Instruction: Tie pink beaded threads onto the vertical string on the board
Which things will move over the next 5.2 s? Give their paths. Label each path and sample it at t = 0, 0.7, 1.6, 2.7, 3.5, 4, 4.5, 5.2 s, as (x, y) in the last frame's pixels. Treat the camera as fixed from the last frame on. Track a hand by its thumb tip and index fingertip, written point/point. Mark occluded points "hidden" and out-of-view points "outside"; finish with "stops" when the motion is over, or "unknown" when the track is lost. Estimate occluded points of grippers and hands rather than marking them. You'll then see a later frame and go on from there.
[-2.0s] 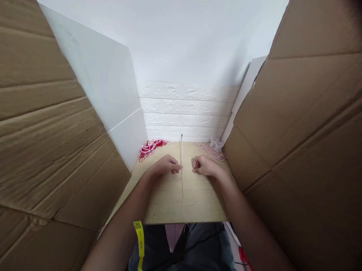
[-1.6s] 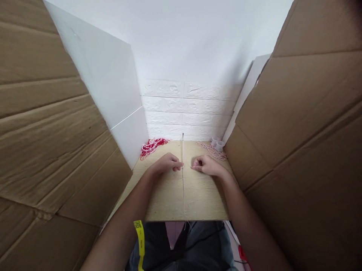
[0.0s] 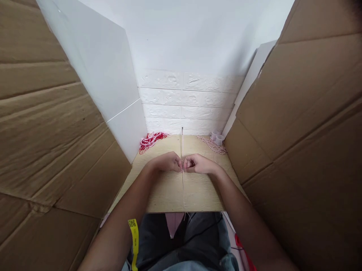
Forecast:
thin pink working thread: (183, 166) (176, 161) (180, 162) (182, 164) (177, 160) (182, 163) (182, 164) (178, 160)
left hand: (181, 172)/(180, 172) (167, 154)/(166, 155) (175, 162)/(176, 162) (181, 168)/(180, 167) (169, 157)/(169, 156) (180, 164)/(180, 163) (178, 163)/(178, 165) (169, 155)/(165, 158)

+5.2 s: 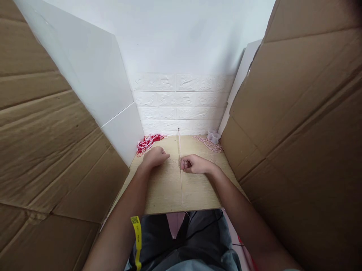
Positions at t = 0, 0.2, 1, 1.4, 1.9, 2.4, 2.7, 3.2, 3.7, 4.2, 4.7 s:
thin pink working thread: (175, 161) (175, 161) (178, 164) (178, 164) (180, 162) (180, 163) (181, 164) stops
left hand: (167, 156)/(163, 160) (166, 156)/(163, 159) (174, 164)/(169, 162) (173, 165)/(168, 162) (173, 164)/(168, 162) (175, 167)/(170, 165) (174, 168)/(170, 165) (175, 168)/(170, 165) stops
right hand: (187, 172)/(183, 171) (187, 171)/(183, 170) (189, 171)/(182, 167) (188, 171)/(183, 166) (192, 168)/(189, 165) (190, 168)/(190, 163) (193, 171)/(191, 166) (189, 171)/(191, 167) (187, 167)/(187, 163) (195, 177)/(191, 168) (186, 172)/(187, 167)

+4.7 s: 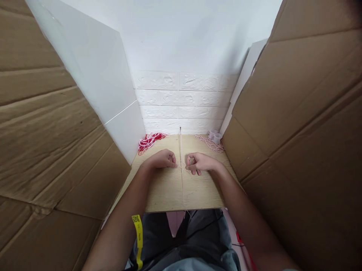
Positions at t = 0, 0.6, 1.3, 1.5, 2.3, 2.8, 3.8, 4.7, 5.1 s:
right hand: (187, 171)/(189, 166) (190, 176)/(192, 169) (186, 174)/(188, 167) (186, 174)/(187, 167) (183, 171)/(184, 167) (187, 171)/(187, 167) (187, 169)/(188, 167) (187, 163)/(192, 165) (187, 162)/(192, 165)

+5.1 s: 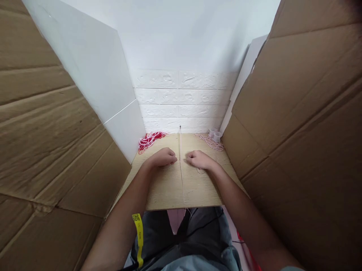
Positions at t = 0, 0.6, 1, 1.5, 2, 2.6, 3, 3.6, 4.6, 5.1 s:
thin pink working thread: (182, 160) (182, 158) (182, 157) (183, 155) (182, 153) (185, 153) (192, 147) (192, 157) (182, 163) (182, 163)
left hand: (174, 163)/(171, 164) (177, 158)/(174, 161) (178, 160)/(179, 160) (184, 166)/(185, 161) (187, 155)/(184, 154) (184, 152)/(181, 157) (184, 149)/(178, 158) (184, 159)/(174, 165) (179, 172)/(177, 170) (180, 171)/(177, 170)
right hand: (187, 161)/(192, 163) (188, 159)/(187, 157) (186, 158)/(184, 157) (187, 155)/(183, 149) (180, 156)/(181, 147) (188, 152)/(184, 144) (206, 143)/(201, 134) unknown

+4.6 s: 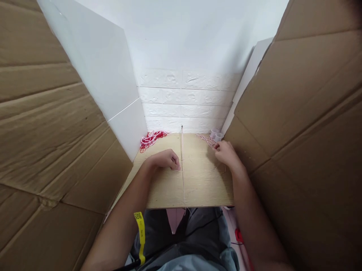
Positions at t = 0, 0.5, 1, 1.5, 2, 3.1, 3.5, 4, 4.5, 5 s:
left hand: (180, 171)/(178, 170) (181, 171)/(178, 170) (181, 170)/(178, 169) (181, 169)/(178, 169) (181, 169)/(181, 167) (180, 170)/(181, 169) (180, 170)/(181, 171) (173, 155)/(171, 157) (180, 165)/(180, 163) (178, 159)/(177, 159)
right hand: (216, 151)/(214, 152) (198, 130)/(200, 130) (190, 179)/(189, 168) (196, 179)/(194, 172) (189, 176)/(189, 171) (187, 171)/(187, 169) stops

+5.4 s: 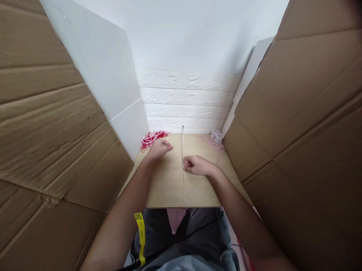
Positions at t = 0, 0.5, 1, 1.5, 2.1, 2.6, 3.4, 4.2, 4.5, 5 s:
thin pink working thread: (178, 156) (177, 156) (176, 156) (177, 154) (182, 159) (182, 160) (182, 163) (184, 166) stops
left hand: (173, 149)/(171, 150) (167, 140)/(166, 141) (164, 140)/(163, 140) (169, 142)/(165, 139) (177, 154)/(178, 152) (177, 154)/(179, 152) (176, 157)/(179, 157) (182, 168)/(182, 167) (180, 169)/(179, 170) (176, 166)/(174, 167)
right hand: (187, 170)/(186, 169) (187, 170)/(186, 169) (187, 170)/(186, 169) (186, 169)/(185, 163) (192, 165)/(189, 162) (192, 169)/(192, 168) (188, 169)/(189, 169) (186, 170)/(188, 166) (189, 173)/(189, 170) (194, 169)/(192, 168)

